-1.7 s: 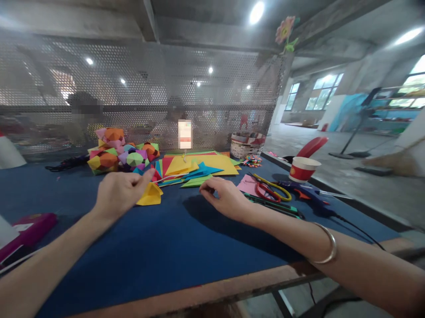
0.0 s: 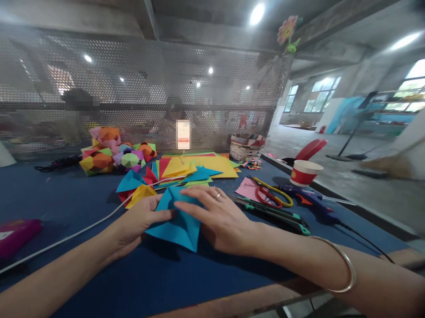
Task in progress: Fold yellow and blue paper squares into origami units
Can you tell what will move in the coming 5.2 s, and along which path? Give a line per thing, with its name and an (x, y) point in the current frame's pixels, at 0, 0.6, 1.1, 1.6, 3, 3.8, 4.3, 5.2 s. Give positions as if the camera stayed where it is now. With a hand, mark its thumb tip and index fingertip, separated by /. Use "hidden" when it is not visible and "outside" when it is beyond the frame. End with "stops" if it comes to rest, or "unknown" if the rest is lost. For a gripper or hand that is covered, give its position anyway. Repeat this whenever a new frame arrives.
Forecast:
blue folded paper: (178, 221) (188, 231) (195, 225) (192, 225) (192, 226) (193, 222) (193, 222) (200, 226)
left hand: (187, 214)/(186, 203) (183, 226)/(186, 196) (181, 240)/(192, 248) (182, 231)/(174, 247) (179, 231)/(174, 243) (187, 238)/(200, 245) (189, 238)/(199, 247) (178, 244)/(204, 249)
right hand: (202, 219)/(177, 203) (202, 238)/(194, 239) (206, 239)/(200, 245) (198, 229)/(217, 241) (207, 229)/(218, 239) (206, 230)/(217, 239) (206, 231)/(217, 240) (226, 245)/(211, 217)

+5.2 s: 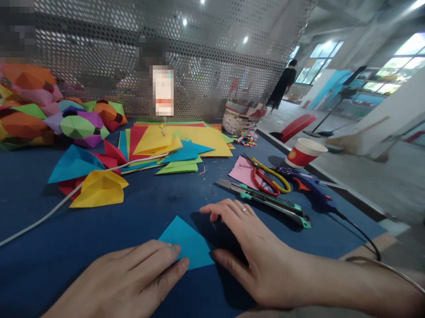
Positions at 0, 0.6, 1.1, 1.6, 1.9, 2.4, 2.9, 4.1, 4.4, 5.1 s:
blue folded paper: (186, 244) (171, 242) (172, 252) (165, 261) (169, 257) (170, 259) (166, 274) (165, 222) (159, 218) (152, 203)
left hand: (150, 274)/(191, 268) (158, 280)/(187, 275) outside/(158, 287) unknown
right hand: (219, 253)/(200, 216) (193, 256)/(182, 256) (194, 260)/(181, 261) (194, 262)/(183, 264) (194, 262)/(181, 263) (193, 261)/(184, 262) (173, 257)/(187, 241) (182, 230)/(174, 235) (183, 230)/(174, 236) (184, 209)/(185, 205)

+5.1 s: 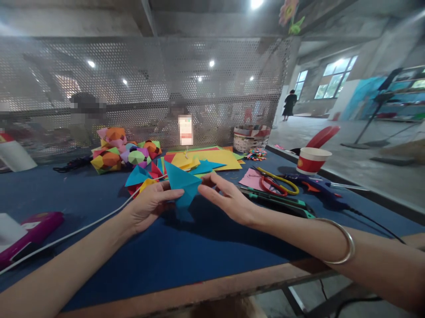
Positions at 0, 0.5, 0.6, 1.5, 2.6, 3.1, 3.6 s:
blue folded paper: (183, 185) (193, 198) (192, 197) (198, 204) (184, 189) (186, 193) (187, 198)
left hand: (191, 191)/(190, 186) (199, 204)/(194, 207) (193, 193)/(190, 199) (195, 203)/(180, 217) (185, 189)/(181, 199) unknown
right hand: (200, 185)/(202, 189) (199, 188)/(201, 191) (199, 189)/(202, 192) (199, 189)/(205, 192) (202, 179)/(201, 178) (204, 143)/(205, 141) (188, 139)/(191, 137)

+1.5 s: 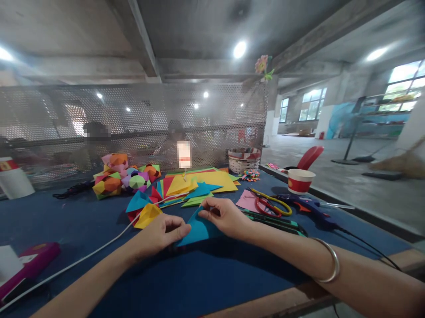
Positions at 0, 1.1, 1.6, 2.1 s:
blue folded paper: (197, 229) (184, 214) (186, 218) (187, 223)
left hand: (195, 228)/(180, 243) (185, 214)/(181, 225) unknown
right hand: (198, 214)/(203, 216) (201, 204)/(200, 202) (201, 168)/(203, 165) (187, 163)/(189, 161)

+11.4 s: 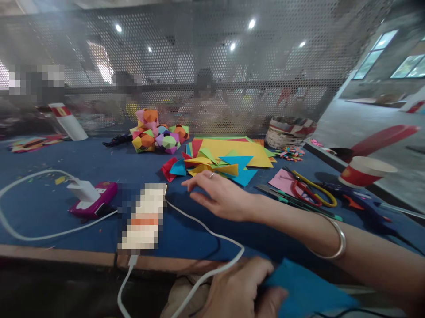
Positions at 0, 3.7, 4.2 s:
blue folded paper: (304, 290) (239, 206) (240, 205)
right hand: (191, 195)/(189, 194) (243, 192)/(238, 188) (244, 192)/(238, 188)

